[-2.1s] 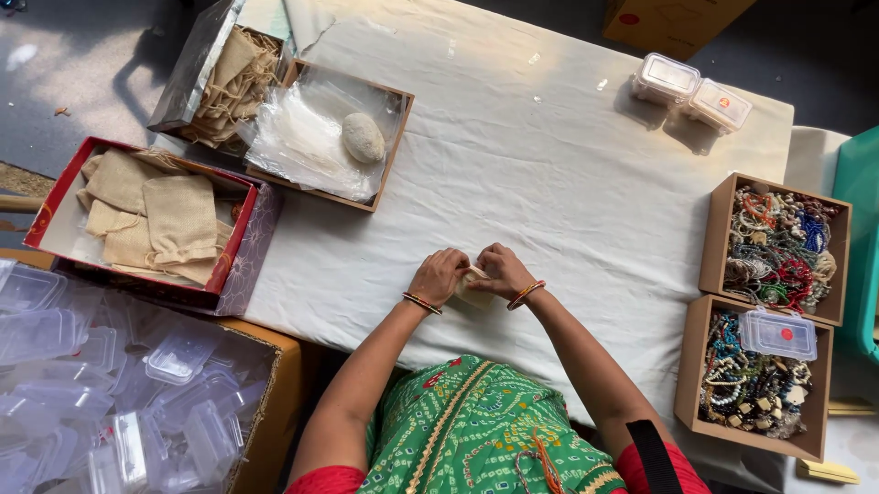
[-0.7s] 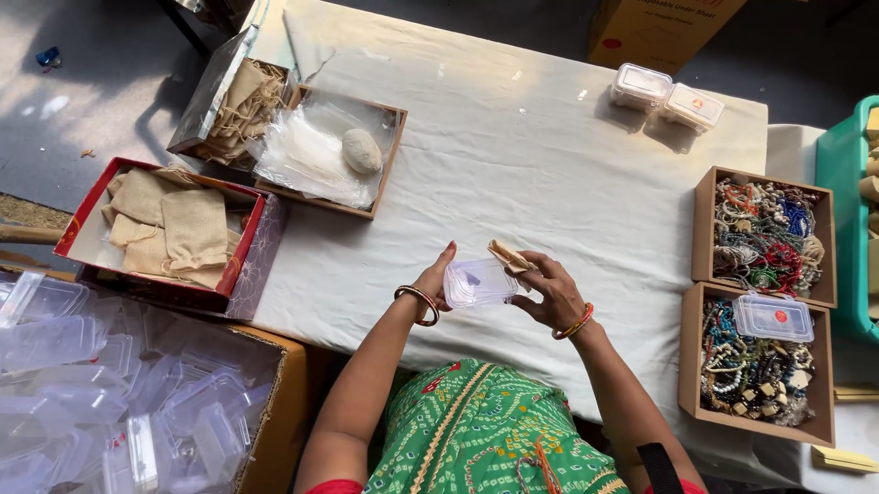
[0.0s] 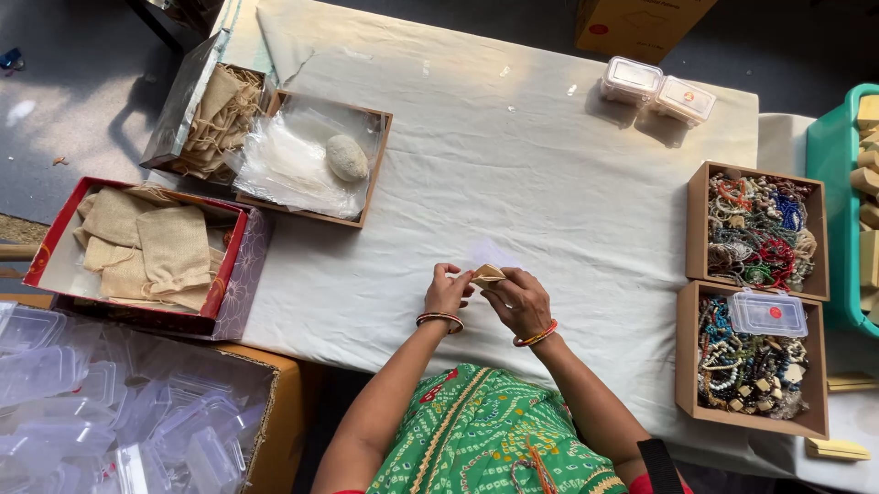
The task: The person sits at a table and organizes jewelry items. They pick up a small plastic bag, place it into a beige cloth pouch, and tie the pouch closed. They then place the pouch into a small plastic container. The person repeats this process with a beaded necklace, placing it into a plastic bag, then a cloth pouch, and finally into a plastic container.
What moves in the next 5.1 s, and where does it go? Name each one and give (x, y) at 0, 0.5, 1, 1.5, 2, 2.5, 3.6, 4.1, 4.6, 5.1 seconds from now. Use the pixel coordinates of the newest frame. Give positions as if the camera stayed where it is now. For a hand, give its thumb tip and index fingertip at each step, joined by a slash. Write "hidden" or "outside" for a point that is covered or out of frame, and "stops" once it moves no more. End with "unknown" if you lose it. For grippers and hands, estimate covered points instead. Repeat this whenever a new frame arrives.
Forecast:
beige cloth pouch: (488, 274) (507, 259) (503, 265) (482, 305) (465, 280) (473, 272) hidden hidden hidden hidden
small clear plastic container: (490, 261) (487, 265) (469, 266) (473, 274) (471, 253) (478, 256) (484, 277) (496, 272) (522, 245) (592, 174)
left hand: (468, 268)/(461, 274) (478, 275)/(468, 233) (493, 294)/(470, 256) (452, 259)/(451, 253) (446, 264)/(452, 247) (457, 268)/(456, 241) (468, 302)/(474, 274) (485, 272)/(485, 248) (516, 266)/(510, 227) (512, 263)/(507, 216)
right hand: (484, 295)/(489, 281) (511, 275)/(508, 266) (510, 266)/(508, 256) (494, 311)/(484, 293) (475, 278)/(466, 266) (489, 271)/(484, 268) (501, 301)/(501, 272) (513, 276)/(517, 254) (530, 255)/(528, 230) (602, 194)/(601, 180)

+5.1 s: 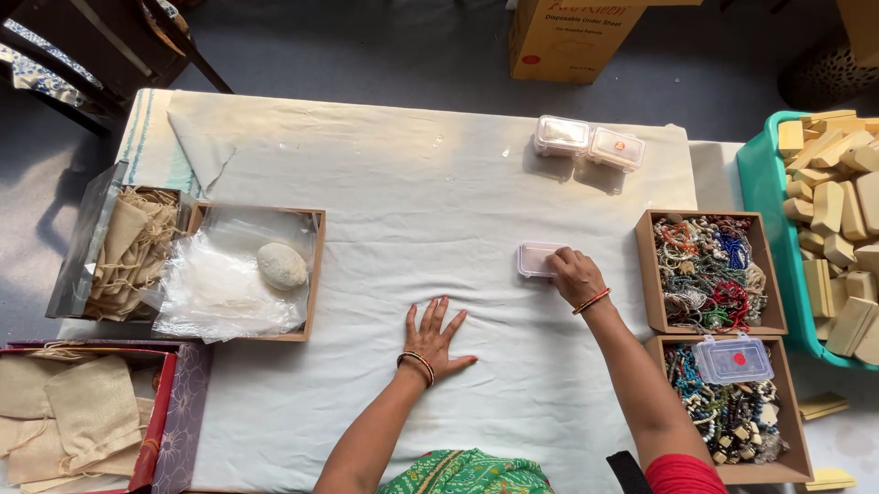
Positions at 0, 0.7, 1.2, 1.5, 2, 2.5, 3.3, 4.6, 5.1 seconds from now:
small clear plastic container: (541, 261) (541, 262) (613, 149) (613, 140) (615, 136) (618, 137) (633, 155) stops
clear plastic lid with red sticker: (732, 361) (732, 361) (732, 361) (732, 361) (732, 361) (732, 361) (700, 362) (757, 440) (757, 440)
left hand: (475, 360)/(463, 309) (474, 361)/(464, 310) (477, 356)/(466, 306) (476, 355)/(464, 304) (476, 353)/(464, 304) (475, 356)/(464, 306) (480, 363)/(464, 314) (546, 428)/(545, 373) (448, 354)/(467, 348)
right hand: (555, 274)/(552, 261) (560, 277)/(541, 254) (627, 167)/(620, 135) (608, 182)/(609, 123) (609, 174)/(605, 121) (617, 178)/(609, 120) (695, 364)/(730, 343) (637, 399)/(638, 388) (504, 375)/(500, 373)

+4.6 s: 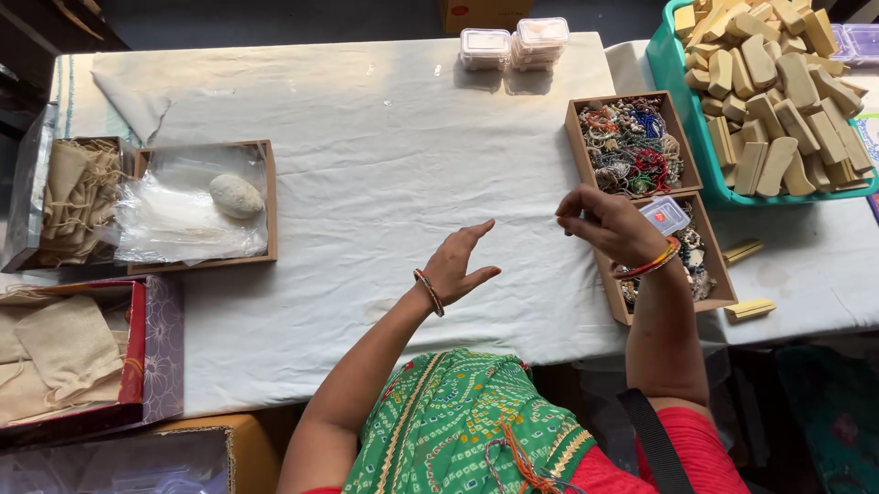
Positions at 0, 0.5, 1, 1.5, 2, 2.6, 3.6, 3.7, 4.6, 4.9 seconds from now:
cream beaded necklace: hidden (439, 261) (442, 279) (441, 277) (426, 267) (431, 281) (417, 264) (418, 262) (414, 281) (408, 300)
left hand: (497, 272)/(490, 226) (404, 232)/(420, 226) (427, 258)/(442, 280) (437, 284)/(443, 280) (430, 263)/(433, 254) (440, 292)/(438, 291) (414, 259)/(417, 240) (422, 270)/(423, 250) (420, 286)/(416, 283) (404, 300)/(385, 282)
right hand: (565, 222)/(566, 214) (459, 249)/(457, 250) (457, 256)/(463, 252) (456, 262)/(457, 254) (444, 271)/(451, 265) (441, 296)/(426, 260) (443, 280)/(444, 273) (441, 293)/(438, 286) (425, 285)/(418, 271) (415, 290)/(413, 284)

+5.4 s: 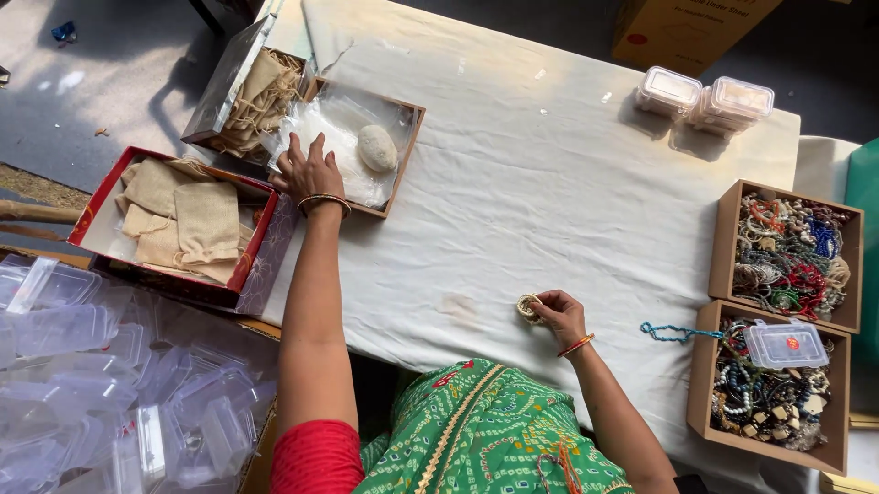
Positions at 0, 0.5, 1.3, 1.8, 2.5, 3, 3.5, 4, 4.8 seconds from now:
cream beaded necklace: (529, 306) (529, 313) (531, 315) (529, 312) (538, 315) (522, 300) (523, 286) (521, 280) (509, 268)
small clear plastic bag: hidden hidden (305, 119) (480, 241) (494, 271) (485, 274) (486, 278) (512, 271) (539, 243)
left hand: (332, 156)/(321, 137) (334, 154)/(309, 140) (316, 133)/(315, 130) (450, 196)/(463, 188) (510, 303)/(505, 295) (518, 291)/(520, 283) (521, 280)/(522, 277) (508, 264)/(519, 263) (505, 269)/(497, 252)
right hand: (535, 303)/(537, 296) (535, 308)/(536, 302) (536, 310)/(538, 304) (536, 310)/(538, 303) (544, 313)/(548, 307) (531, 289)/(531, 283) (537, 305)/(547, 304) (510, 310)/(513, 303) (546, 313)/(556, 272)

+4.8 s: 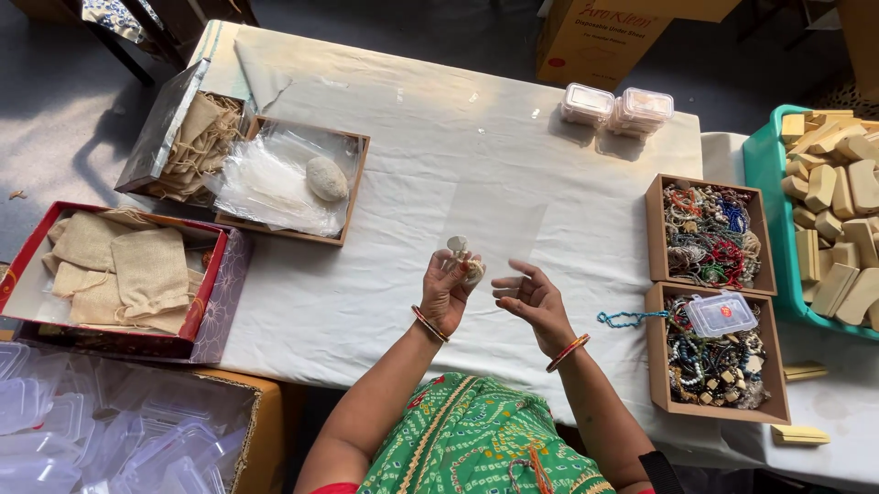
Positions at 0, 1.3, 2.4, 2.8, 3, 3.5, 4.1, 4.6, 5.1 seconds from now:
cream beaded necklace: (466, 263) (490, 282) (504, 301) (506, 307) (507, 310) (490, 299) (500, 281) (492, 273) (520, 279)
small clear plastic bag: (490, 236) (478, 269) (513, 272) (511, 282) (514, 282) (490, 295) (500, 284) (495, 275) (523, 281)
left hand: (461, 264)/(452, 250) (441, 245)/(467, 236) (500, 286)/(494, 277) (497, 287)/(495, 275) (500, 287)/(497, 280) (478, 280)/(475, 277) (495, 277)/(494, 276) (409, 225)/(391, 211) (147, 267)/(140, 270)
right hand: (504, 301)/(509, 263) (523, 294)/(510, 290) (514, 284)/(504, 276) (516, 285)/(510, 273) (513, 287)/(511, 275) (498, 317)/(490, 282) (515, 274)/(501, 266) (501, 268)/(495, 252) (536, 274)/(528, 263)

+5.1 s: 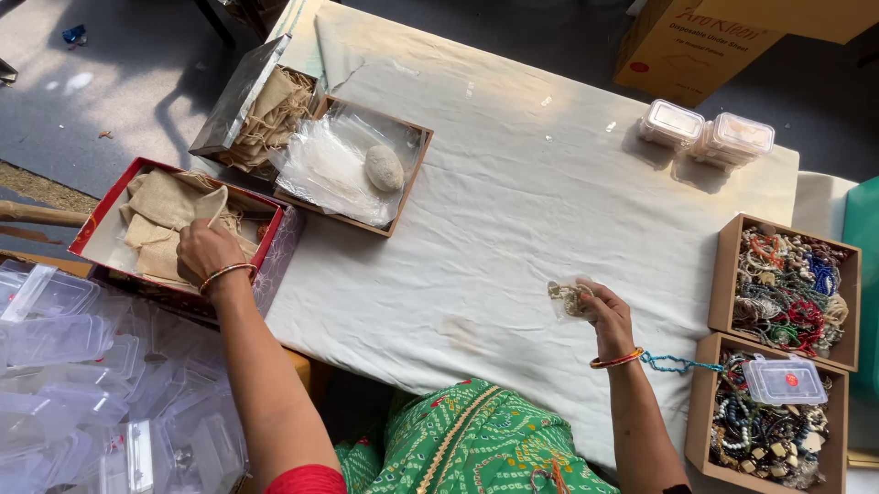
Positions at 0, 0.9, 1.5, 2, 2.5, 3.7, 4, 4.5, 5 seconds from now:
cream beaded necklace: (566, 296) (519, 315) (504, 339) (506, 331) (507, 324) (520, 301) stops
small clear plastic bag: (569, 299) (522, 318) (504, 340) (505, 335) (506, 330) (522, 304) stops
beige cloth pouch: (209, 211) (484, 259) (508, 274) (504, 259) (509, 269) (533, 257) stops
left hand: (212, 223)/(205, 224) (480, 288)/(480, 286) (493, 301)/(498, 294) (486, 282)/(480, 274) (499, 293)/(496, 289) (508, 283)/(508, 270) (507, 289)/(505, 286) (517, 288)/(511, 277) (512, 290)/(512, 285)
right hand: (585, 294)/(578, 281) (531, 318)/(533, 312) (518, 338)/(513, 331) (538, 317)/(537, 318) (516, 327)/(517, 320) (533, 298)/(541, 299) stops

